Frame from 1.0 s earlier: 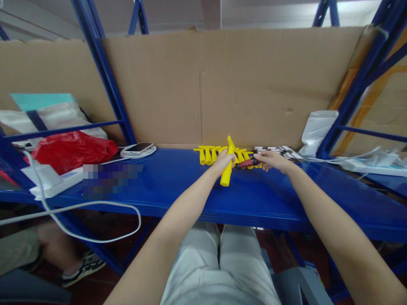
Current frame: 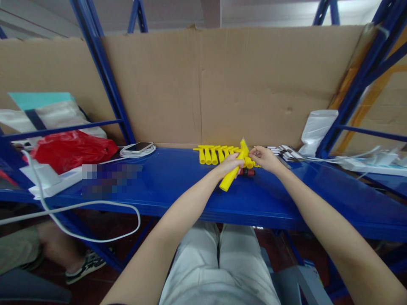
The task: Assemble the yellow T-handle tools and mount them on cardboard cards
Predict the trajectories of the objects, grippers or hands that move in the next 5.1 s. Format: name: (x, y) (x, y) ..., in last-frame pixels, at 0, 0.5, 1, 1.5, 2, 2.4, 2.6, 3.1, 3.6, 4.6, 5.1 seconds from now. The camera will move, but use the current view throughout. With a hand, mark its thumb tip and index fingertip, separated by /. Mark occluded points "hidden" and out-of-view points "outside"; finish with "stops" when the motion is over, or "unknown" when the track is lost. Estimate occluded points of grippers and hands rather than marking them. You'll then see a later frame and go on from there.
left hand: (243, 167)/(247, 158) (239, 164)/(242, 158) (240, 165)/(242, 158) (241, 163)/(240, 162) (241, 159)/(238, 159) (240, 159)/(238, 159) (240, 159)/(238, 159) (239, 157)/(239, 155) (240, 157)/(239, 156) (236, 156)/(231, 147) (237, 157)/(231, 146)
right hand: (248, 156)/(251, 156) (275, 154)/(273, 156) (275, 158)/(274, 159) (262, 145)/(258, 149) (257, 148)/(250, 146) (258, 148)/(250, 147) (257, 149)/(250, 147) (274, 150)/(266, 148) unknown

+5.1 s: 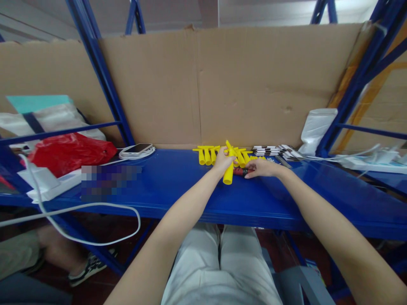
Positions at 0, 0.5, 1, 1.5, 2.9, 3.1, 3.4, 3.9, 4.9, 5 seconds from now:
red and black screwdriver: (240, 171) (248, 156) (267, 142) (267, 142) (261, 143) stops
right hand: (244, 177)/(247, 173) (257, 142)/(262, 148) (289, 127)/(289, 137) (290, 127)/(290, 137) (277, 130)/(282, 137) (278, 130)/(282, 136) (274, 132)/(278, 138) stops

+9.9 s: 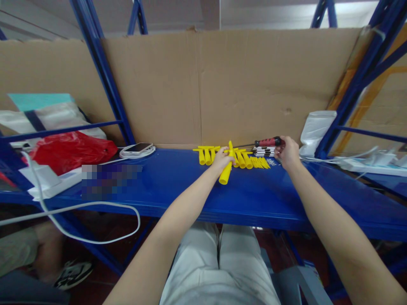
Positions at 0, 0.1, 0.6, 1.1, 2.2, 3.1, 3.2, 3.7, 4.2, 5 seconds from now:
yellow T-handle tool: (228, 164) (228, 164) (228, 164) (228, 163) (229, 164) (228, 163) (228, 163) (231, 165) (237, 168) (234, 167)
red and black screwdriver: (263, 143) (263, 143) (263, 145) (264, 144) (266, 146) (252, 158) (248, 162) (242, 171) stops
left hand: (234, 161)/(231, 147) (234, 161)/(231, 148) (234, 162)/(230, 147) (234, 161)/(231, 148) (234, 162)/(231, 148) (234, 161)/(230, 148) (233, 161)/(230, 148) (237, 163)/(235, 147) (244, 169)/(246, 151) (240, 164)/(238, 149)
right hand: (279, 133)/(281, 139) (280, 133)/(281, 139) (280, 130)/(282, 140) (280, 133)/(283, 140) (282, 133)/(287, 140) (262, 144)/(268, 149) (255, 152)/(262, 157) (248, 164)/(254, 167) (246, 153)/(250, 154) (276, 154)/(274, 156)

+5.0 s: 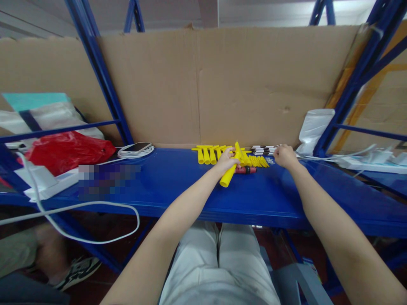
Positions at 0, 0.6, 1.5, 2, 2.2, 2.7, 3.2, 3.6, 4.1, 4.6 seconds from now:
yellow T-handle tool: (233, 166) (233, 165) (236, 162) (235, 161) (231, 160) (231, 160) (232, 160) (239, 157) stops
left hand: (239, 163)/(237, 148) (240, 163)/(237, 148) (244, 157)/(248, 149) (244, 155)/(243, 151) (240, 153)/(237, 148) (237, 154)/(234, 149) (237, 155)/(234, 145) (236, 164)/(250, 153) (236, 165)/(250, 160) (233, 167)/(248, 160)
right hand: (275, 153)/(273, 155) (271, 155)/(271, 157) (258, 143)/(242, 147) (261, 147)/(248, 144) (273, 148)/(259, 148) (282, 149)/(269, 151) (283, 150)/(271, 150) (266, 146)/(258, 144) (250, 158)/(249, 152) (281, 155)/(282, 154)

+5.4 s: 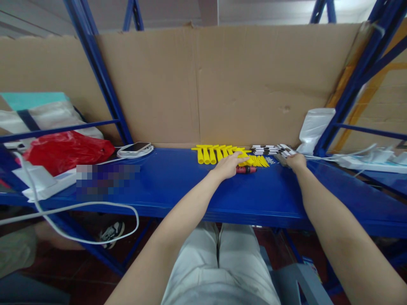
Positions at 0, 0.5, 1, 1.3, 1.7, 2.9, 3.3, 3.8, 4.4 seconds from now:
yellow T-handle tool: (241, 159) (241, 159) (241, 158) (242, 159) (243, 160) (243, 160) (243, 160) (239, 157) (245, 149)
left hand: (234, 166)/(250, 160) (234, 165)/(248, 158) (236, 164)/(249, 157) (239, 164)/(250, 158) (237, 164)/(250, 156) (236, 165)/(249, 158) (236, 165)/(249, 158) (231, 161)/(242, 152) (236, 163)/(249, 152)

